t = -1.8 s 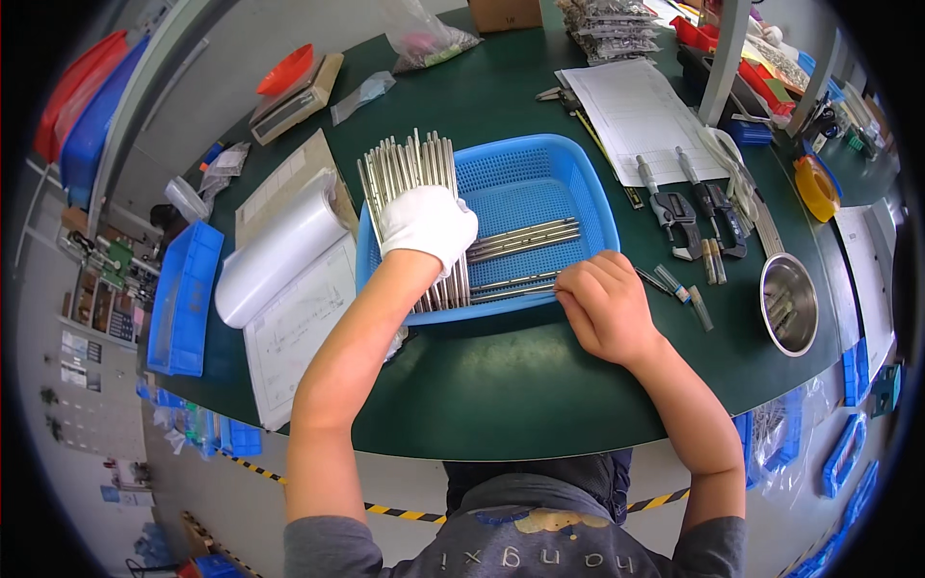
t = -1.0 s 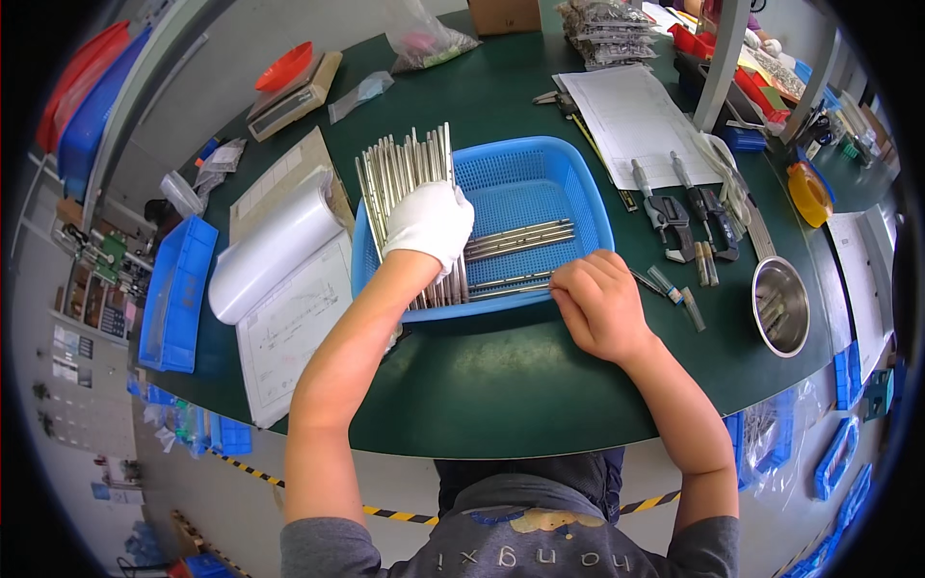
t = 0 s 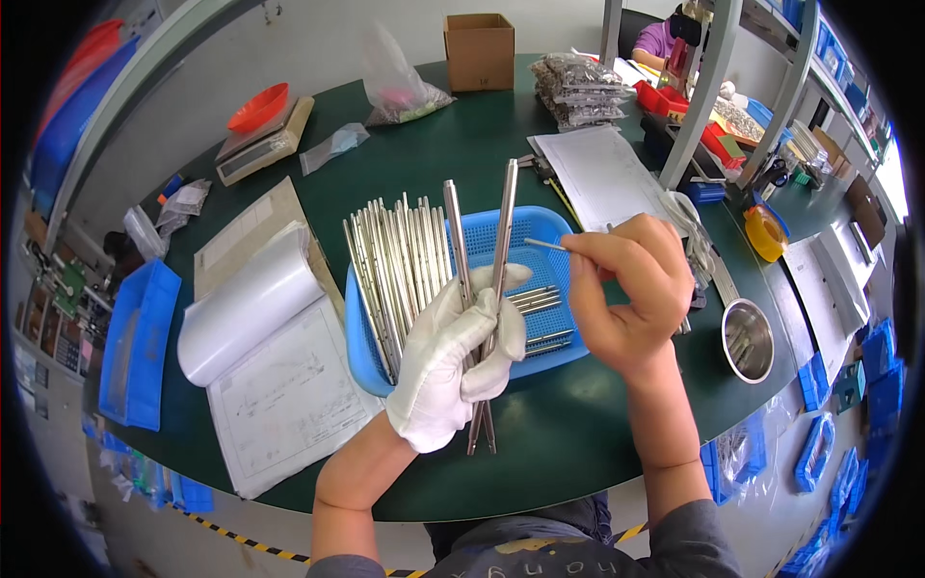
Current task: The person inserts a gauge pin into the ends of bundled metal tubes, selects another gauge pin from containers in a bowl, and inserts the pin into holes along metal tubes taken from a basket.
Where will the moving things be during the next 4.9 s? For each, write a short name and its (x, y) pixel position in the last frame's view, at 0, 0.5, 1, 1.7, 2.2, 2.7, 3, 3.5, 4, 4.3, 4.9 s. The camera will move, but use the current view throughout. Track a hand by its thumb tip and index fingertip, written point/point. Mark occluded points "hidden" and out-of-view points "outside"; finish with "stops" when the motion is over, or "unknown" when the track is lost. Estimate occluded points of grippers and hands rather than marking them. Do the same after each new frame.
thin metal gauge pin: (546, 244) (537, 235) (538, 244) (519, 242) (508, 275) (501, 274) (496, 284) (488, 299) (496, 312) (477, 326) (471, 325)
metal tube with holes: (494, 308) (495, 307) (496, 309) (498, 317) (475, 307) (482, 306) (477, 315) (468, 307) (472, 308) (450, 303) (452, 290)
metal tube with holes: (468, 315) (470, 308) (469, 312) (471, 319) (449, 315) (455, 315) (458, 322) (449, 320) (453, 327) (435, 323) (436, 316)
left hand: (486, 291)/(519, 278) (486, 290)/(520, 284) (489, 294)/(520, 286) (482, 299)/(517, 294) (455, 289)/(495, 276) (462, 283)/(496, 277) (465, 284)/(497, 288) (449, 276)/(480, 273) (457, 275)/(482, 274) (430, 266)/(454, 260) (430, 256)/(458, 260)
right hand: (584, 256)/(580, 244) (578, 246)/(572, 235) (577, 254)/(568, 241) (539, 247)/(539, 240) (535, 277)/(544, 278) (516, 280)/(538, 298) (521, 275)/(554, 305) (504, 294)/(537, 319) (508, 289)/(536, 317) (495, 320)/(526, 337) (484, 326)/(517, 340)

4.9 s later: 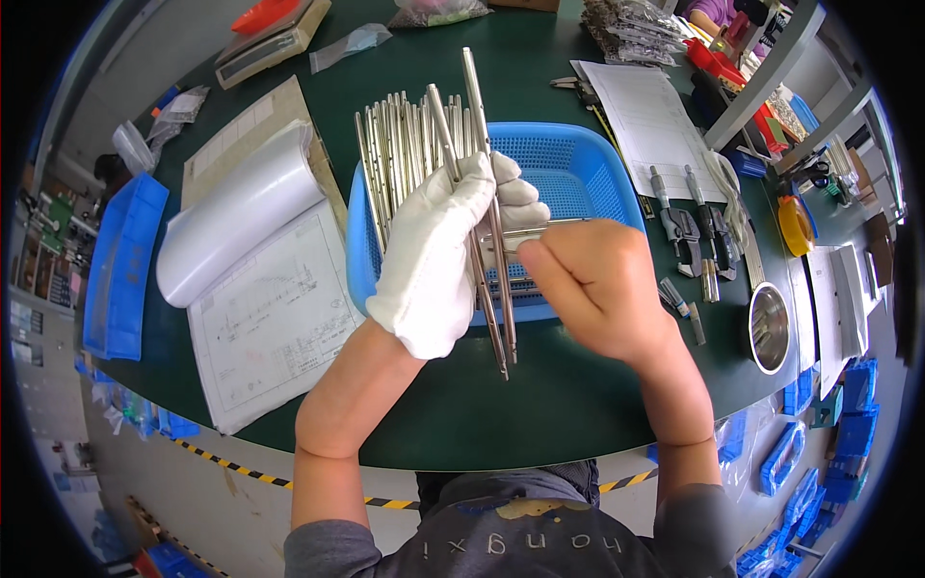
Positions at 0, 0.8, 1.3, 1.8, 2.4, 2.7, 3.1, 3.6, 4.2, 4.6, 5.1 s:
thin metal gauge pin: (512, 253) (521, 278) (545, 276) (764, 168) (657, 156) (656, 171) (646, 168) (629, 164) (682, 151) (697, 203) (661, 186)
metal tube with holes: (493, 207) (469, 203) (473, 206) (564, 184) (588, 200) stops
metal tube with holes: (471, 236) (452, 232) (452, 229) (538, 190) (523, 170) (546, 195) (571, 209) (581, 223) (612, 234) (584, 217) (590, 217)
left hand: (474, 161)/(507, 171) (438, 149)/(470, 148) (452, 152)/(481, 159) (562, 141)/(567, 151) (534, 150)/(551, 144) (559, 199)/(568, 163) (580, 217)/(591, 182) (595, 230)/(601, 188) (599, 269)/(614, 238) (585, 251)/(599, 215) (579, 249)/(597, 214)
right hand: (529, 257)/(563, 279) (538, 271)/(578, 295) (567, 270)/(606, 292) (795, 181)/(770, 217) (680, 161)/(692, 201) (673, 194)/(679, 212) (662, 191)/(668, 210) (644, 173)/(662, 202) (697, 164)/(701, 199) (712, 208)/(720, 240) (679, 194)/(693, 228)

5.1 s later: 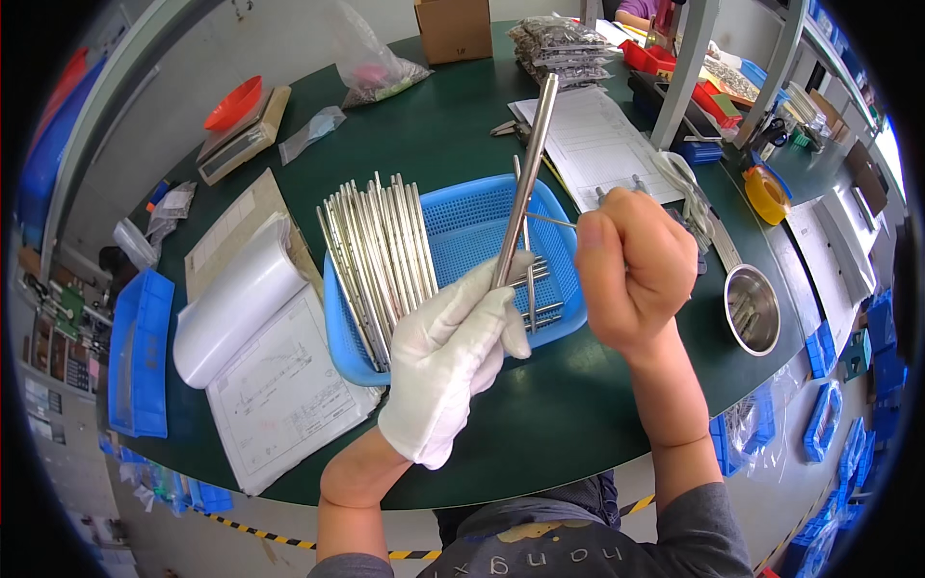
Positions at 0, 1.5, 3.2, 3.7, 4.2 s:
thin metal gauge pin: (554, 221) (478, 296) (472, 285) (498, 365) (514, 418)
metal tube with holes: (504, 264) (438, 238) (438, 227) (437, 286) (460, 400)
left hand: (495, 296)/(516, 259) (422, 240)/(470, 237) (431, 240)/(466, 228) (451, 282)/(466, 289) (489, 405)/(484, 400)
right hand: (575, 222)/(595, 249) (497, 285)/(538, 302) (487, 275)/(518, 292) (486, 330)/(493, 322) (524, 416)/(530, 414)

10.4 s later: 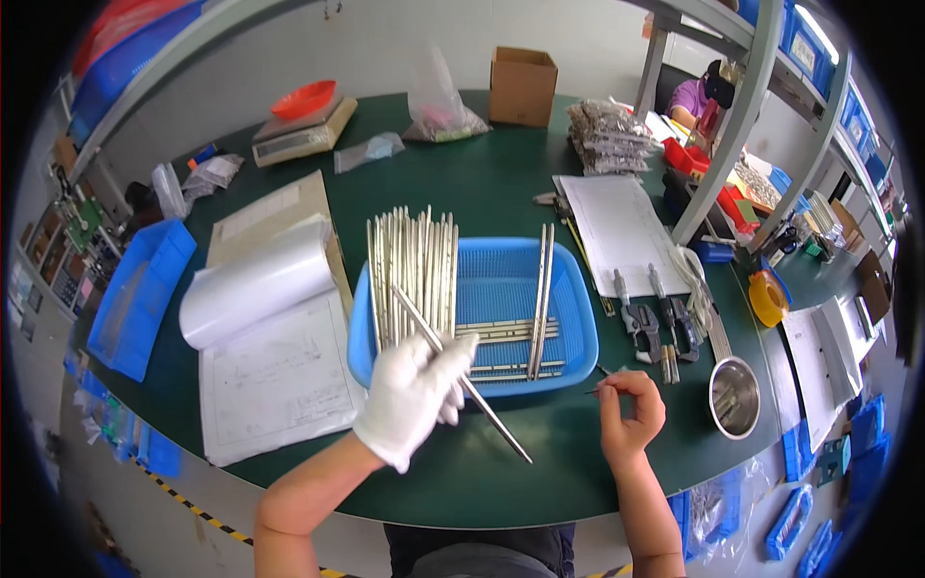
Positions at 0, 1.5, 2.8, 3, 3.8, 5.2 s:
thin metal gauge pin: (593, 390) hidden (472, 453) hidden hidden hidden
metal tube with holes: (460, 376) (447, 457) (455, 450) (461, 455) (450, 441) (458, 444)
left hand: (465, 339)/(462, 365) (447, 448)/(448, 447) (459, 444)/(463, 446) (465, 451)/(470, 451) (412, 401)/(446, 431) (439, 416)/(458, 438)
right hand: (600, 389)/(606, 386) (525, 489)/(526, 483) (492, 465)/(489, 457) (494, 460)/(490, 456) (494, 464)/(487, 458) (471, 445)/(469, 434)

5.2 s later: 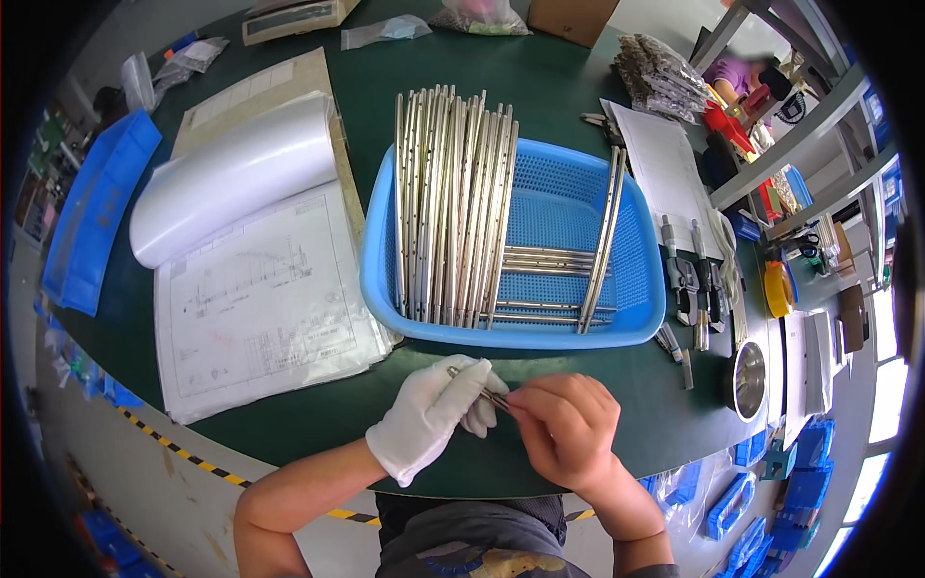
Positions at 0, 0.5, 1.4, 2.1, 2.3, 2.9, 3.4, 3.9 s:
thin metal gauge pin: hidden hidden (674, 320) (653, 320) (644, 313) hidden hidden hidden
metal tube with holes: (493, 397) (480, 392) (612, 254) (581, 235) stops
metal tube with holes: hidden hidden hidden (473, 211) (469, 211) (482, 409) (474, 425) (467, 423)
left hand: (480, 365)/(496, 390) (476, 364)/(490, 387) (466, 27)/(487, 112) (519, 173)/(482, 174) (492, 177)/(471, 180) (423, 373)/(443, 388) (430, 401)/(440, 411) (433, 402)/(443, 410)
right hand: (518, 404)/(525, 394) (511, 410)/(509, 401) (682, 326)/(690, 324) (662, 327)/(669, 324) (653, 322)/(660, 318) (602, 421)/(606, 419) (588, 435)/(586, 430) (560, 440)/(561, 435)

